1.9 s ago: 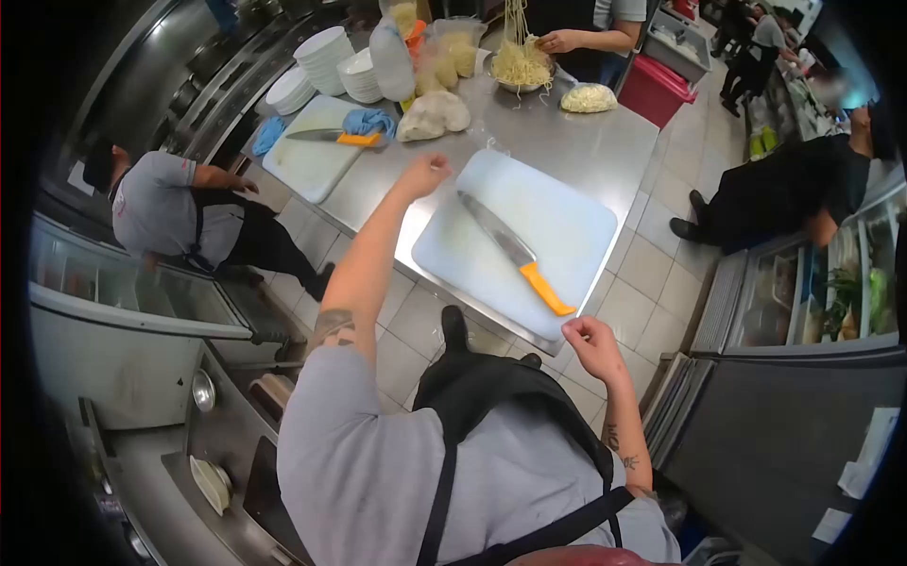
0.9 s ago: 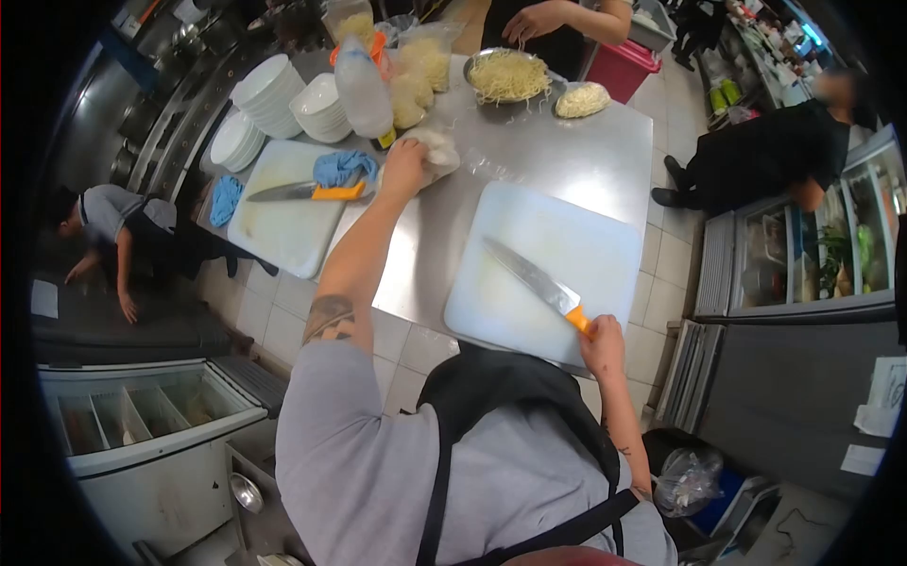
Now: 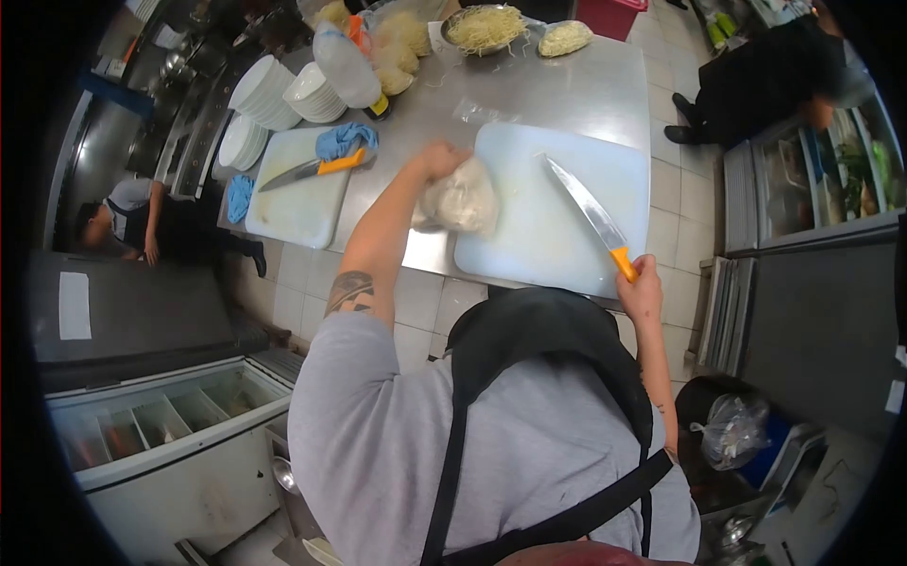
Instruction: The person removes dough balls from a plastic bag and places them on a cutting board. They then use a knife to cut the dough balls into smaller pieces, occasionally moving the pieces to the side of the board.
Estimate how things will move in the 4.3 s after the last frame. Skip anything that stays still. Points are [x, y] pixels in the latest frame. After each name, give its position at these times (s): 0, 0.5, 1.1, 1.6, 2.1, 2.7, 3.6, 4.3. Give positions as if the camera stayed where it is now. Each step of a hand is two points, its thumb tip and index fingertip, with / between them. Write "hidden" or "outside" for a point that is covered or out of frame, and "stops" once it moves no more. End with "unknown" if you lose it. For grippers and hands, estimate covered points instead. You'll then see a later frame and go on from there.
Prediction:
large knife with orange handle: [595, 219] [625, 205] [617, 231] [618, 214] [682, 185] [596, 183] stops
clear outer plastic bag: [459, 198] [526, 168] [562, 172] [548, 177] [559, 187] [553, 191] [510, 207] [455, 188]
left hand: [470, 149]/[455, 154] [509, 132]/[501, 131] [555, 143]/[545, 135] [536, 138]/[526, 129] [524, 162]/[511, 152] [523, 179]/[527, 180] [424, 137]/[430, 143] [438, 167]/[441, 174]
right hand: [622, 272]/[637, 265] [641, 261]/[645, 242] [641, 285]/[655, 267] [639, 265]/[653, 246] [682, 216]/[695, 201] [583, 210]/[584, 185] [552, 241]/[565, 246] [468, 189]/[465, 175]

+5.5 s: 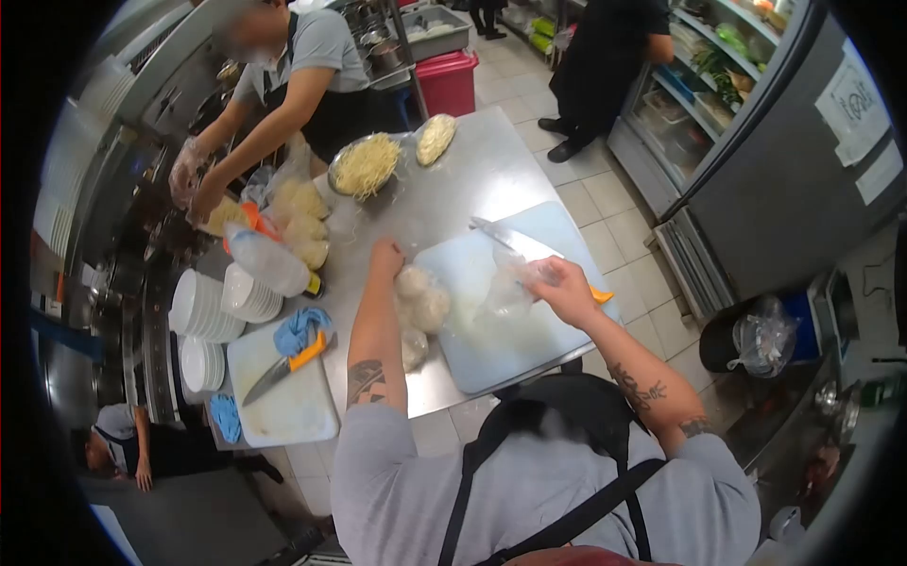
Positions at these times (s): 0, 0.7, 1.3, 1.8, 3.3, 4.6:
clear outer plastic bag: [510, 286] [720, 295] [810, 317] hidden hidden hidden
left hand: [401, 252]/[400, 249] [702, 297]/[702, 277] [692, 293]/[685, 286] [668, 286]/[661, 281] outside [311, 3]/[304, 7]
right hand: [528, 285]/[525, 270] [732, 306]/[735, 293] [821, 321]/[818, 322] [715, 308]/[713, 307] [538, 41]/[530, 39] [488, 20]/[484, 20]

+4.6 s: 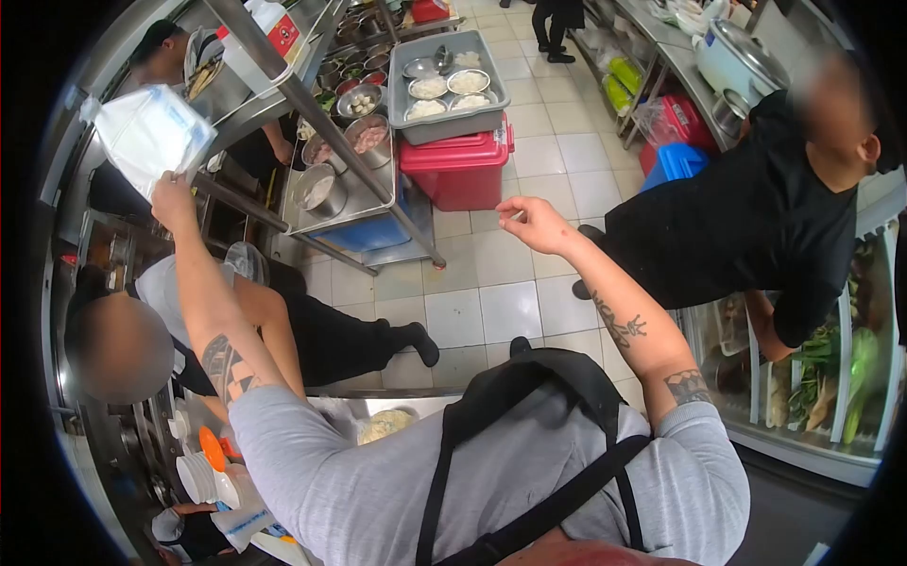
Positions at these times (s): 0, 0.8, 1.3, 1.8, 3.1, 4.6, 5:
large translucent plastic bag: [153, 134] [173, 185] [592, 433] [604, 524] outside outside outside
left hand: [179, 171]/[176, 177] [257, 205]/[256, 208] [608, 465]/[611, 449] [578, 502]/[604, 490] outside outside outside
right hand: [502, 224]/[499, 210] [525, 275]/[519, 256] [580, 380]/[560, 379] [597, 545]/[589, 529] outside outside outside

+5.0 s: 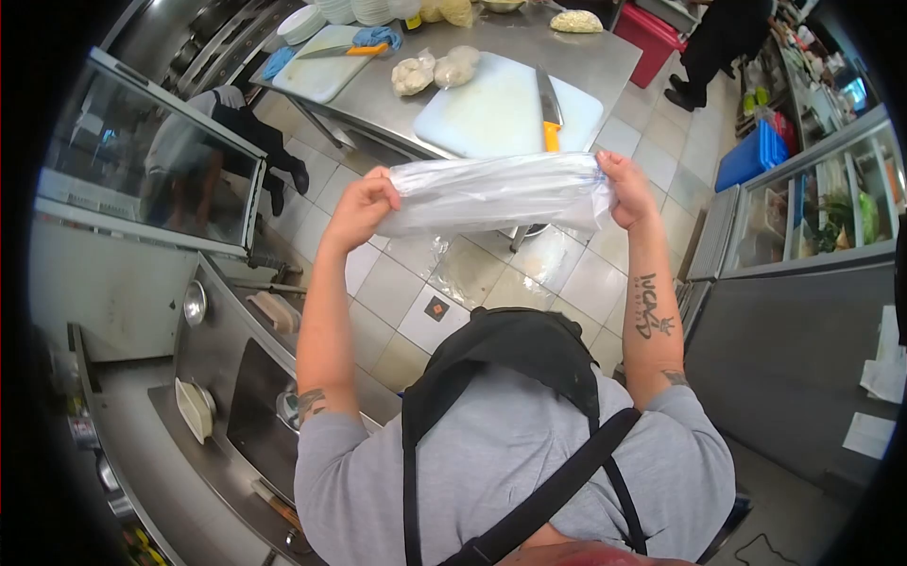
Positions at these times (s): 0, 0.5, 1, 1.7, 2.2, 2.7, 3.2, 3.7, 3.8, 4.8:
large knife with orange handle: [548, 110] [548, 110] [549, 113] [552, 113] [548, 105] [559, 109] [560, 111] [573, 77] [561, 69] [484, 98]
small clear dough bag: [456, 67] [456, 67] [456, 67] [456, 67] [454, 57] [481, 58] [496, 100] [520, 101] [525, 98] [504, 106]
large translucent plastic bag: [496, 194] [519, 97] [519, 30] [464, 36] [467, 24] stops
left hand: [397, 202]/[394, 208] [460, 75]/[456, 48] [489, 39]/[484, 8] [430, 32]/[424, 28] [480, 71]/[476, 49] [471, 33]/[474, 29] [496, 79]/[491, 61] [503, 69]/[506, 69] [496, 77]/[500, 79] [464, 103]/[459, 113]
right hand: [594, 154]/[586, 157] [592, 103]/[600, 99] [544, 142]/[562, 136] [546, 153]/[562, 147] [542, 146]/[561, 137] [558, 151]/[573, 144] [559, 152]/[572, 147] [566, 114]/[573, 122] [558, 109]/[563, 116] [515, 169]/[510, 137]

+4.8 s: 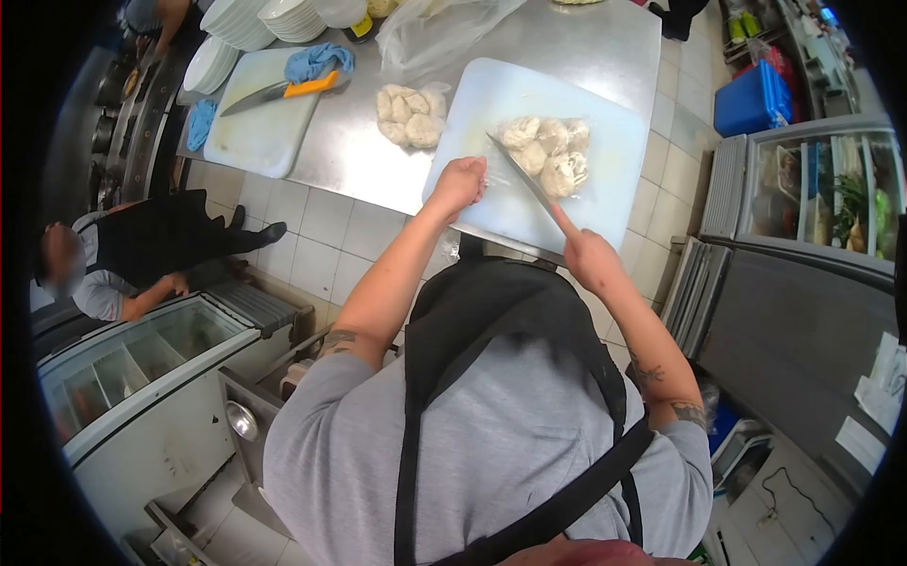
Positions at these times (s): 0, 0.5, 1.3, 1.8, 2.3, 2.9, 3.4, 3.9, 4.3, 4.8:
large knife with orange handle: [539, 192] [548, 194] [605, 109] stops
small clear dough bag: [539, 156] [534, 153] [545, 153] [545, 153] [542, 147] [538, 145] [528, 145] [527, 126] [538, 106] [675, 198]
left hand: [485, 160]/[483, 178] [485, 167]/[482, 186] [524, 118]/[509, 106] [560, 125]/[562, 115] [538, 92]/[529, 109] [569, 99]/[559, 102] [549, 125]/[554, 113] [530, 77]/[528, 64] [553, 83]/[561, 41] [487, 122]/[482, 99]
right hand: [570, 249]/[557, 206] [572, 246]/[557, 206] [586, 163]/[596, 154] [567, 132]/[563, 136] [567, 164]/[576, 162] [589, 136]/[594, 139] [570, 121]/[572, 116] [588, 136]/[600, 116] [553, 113]/[563, 105] [677, 208]/[673, 211]

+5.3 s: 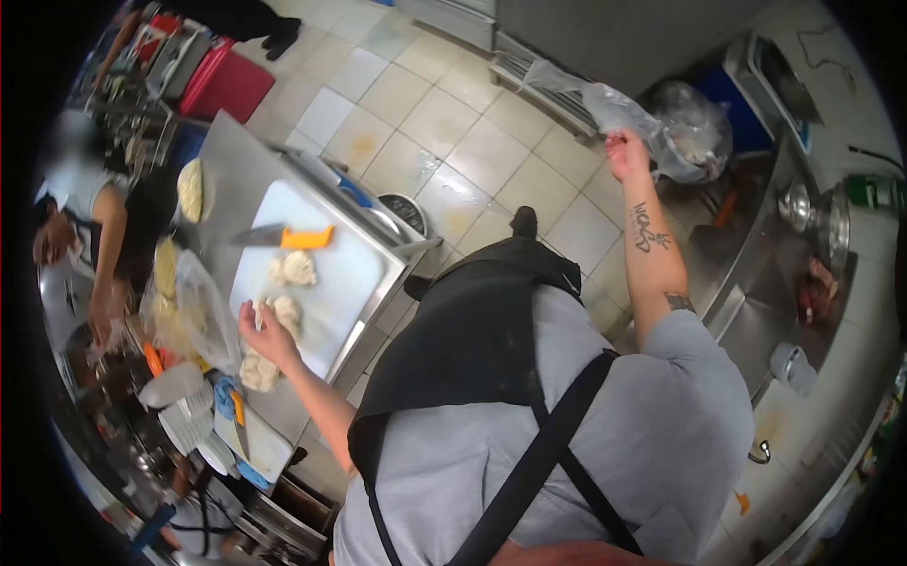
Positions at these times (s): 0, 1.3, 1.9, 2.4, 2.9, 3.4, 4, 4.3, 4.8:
large knife with orange handle: [283, 238] [283, 238] [263, 240] [254, 271] [292, 305] [327, 313] [334, 320] [328, 321] [319, 324]
pale dough ball: hidden [287, 333] [279, 295] [281, 337] [288, 330] [299, 327] stops
left hand: [263, 305]/[249, 302] [299, 328]/[275, 333] [294, 291]/[252, 280] [288, 338]/[277, 335] [284, 330]/[277, 324] [303, 337]/[286, 327] [322, 341]/[300, 324] stops
right hand: [621, 127]/[619, 129] [389, 227]/[380, 214] [307, 237]/[296, 220] [283, 283]/[291, 277] [318, 301]/[316, 289] [361, 318]/[345, 296] [365, 321]/[348, 303] [355, 324]/[341, 305] [340, 324]/[323, 308]

